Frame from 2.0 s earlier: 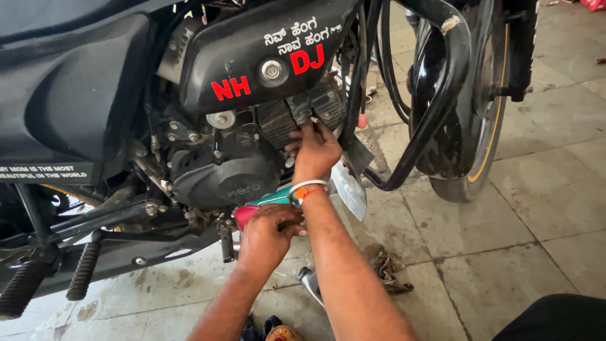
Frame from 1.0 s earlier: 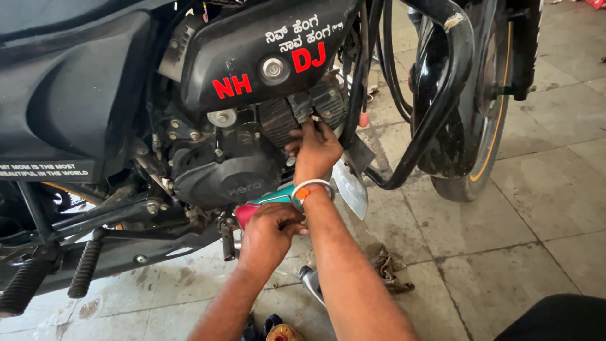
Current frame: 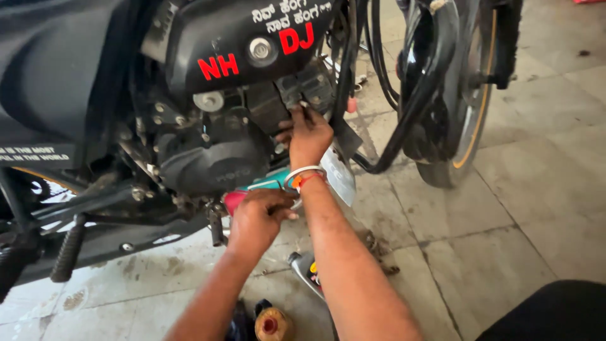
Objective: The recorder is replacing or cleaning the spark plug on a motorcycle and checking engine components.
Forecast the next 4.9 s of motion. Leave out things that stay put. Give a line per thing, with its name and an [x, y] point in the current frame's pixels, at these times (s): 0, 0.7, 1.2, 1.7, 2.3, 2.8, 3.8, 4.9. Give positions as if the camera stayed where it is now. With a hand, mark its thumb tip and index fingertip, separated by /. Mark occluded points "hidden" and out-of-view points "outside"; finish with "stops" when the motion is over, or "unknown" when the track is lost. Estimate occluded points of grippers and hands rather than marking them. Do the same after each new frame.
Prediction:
spark plug: [303, 104] [312, 93] stops
steel ring spanner: hidden [358, 244] [363, 243] [365, 227] [358, 212] [341, 125] [318, 120] [271, 144]
left hand: [293, 215]/[289, 201] [302, 205]/[297, 193] [301, 213]/[297, 197] [303, 227]/[278, 212] [305, 195]/[284, 205] [303, 212]/[295, 216] [302, 214]/[298, 213] [297, 224]/[294, 212]
right hand: [294, 106]/[291, 105] [373, 258]/[374, 252] [379, 259]/[382, 250] [366, 240]/[366, 245] [356, 216]/[341, 229] [342, 124]/[332, 142] [324, 107]/[311, 130] [303, 108]/[291, 114]

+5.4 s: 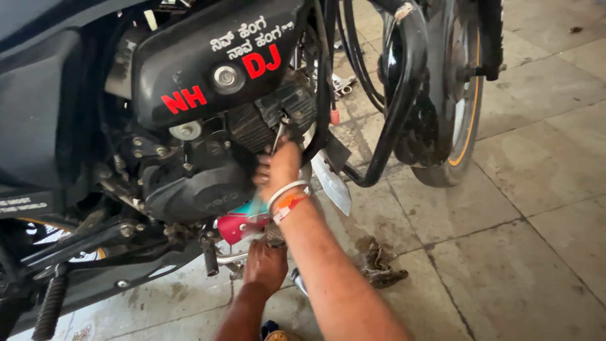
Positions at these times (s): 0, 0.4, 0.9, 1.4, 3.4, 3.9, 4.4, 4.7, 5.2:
steel ring spanner: [269, 166] [289, 151] [241, 168] [285, 160] [254, 176] [289, 153] [244, 177] [288, 154] [235, 154]
right hand: [282, 137]/[270, 153] [293, 140]/[277, 148] [272, 137]/[258, 143] [289, 135]/[278, 150] [279, 129]/[265, 148] [289, 129]/[282, 145] [283, 133]/[266, 144] [290, 129]/[282, 148] [285, 123]/[270, 131]

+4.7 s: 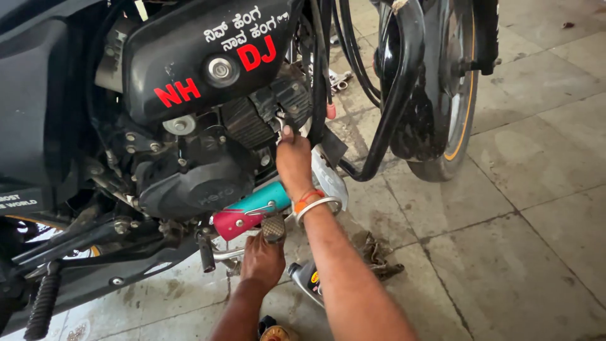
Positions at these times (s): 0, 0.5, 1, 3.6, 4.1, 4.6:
spark plug: [280, 115] [279, 114] [278, 114] [285, 124] [287, 127] [292, 125]
steel ring spanner: [286, 152] [232, 151] [286, 168] [290, 182] [291, 182] [298, 166]
right hand: [288, 126]/[280, 146] [283, 120]/[268, 128] [282, 124]/[274, 143] [291, 138]/[283, 161] [295, 140]/[290, 148] [297, 139]/[285, 151]

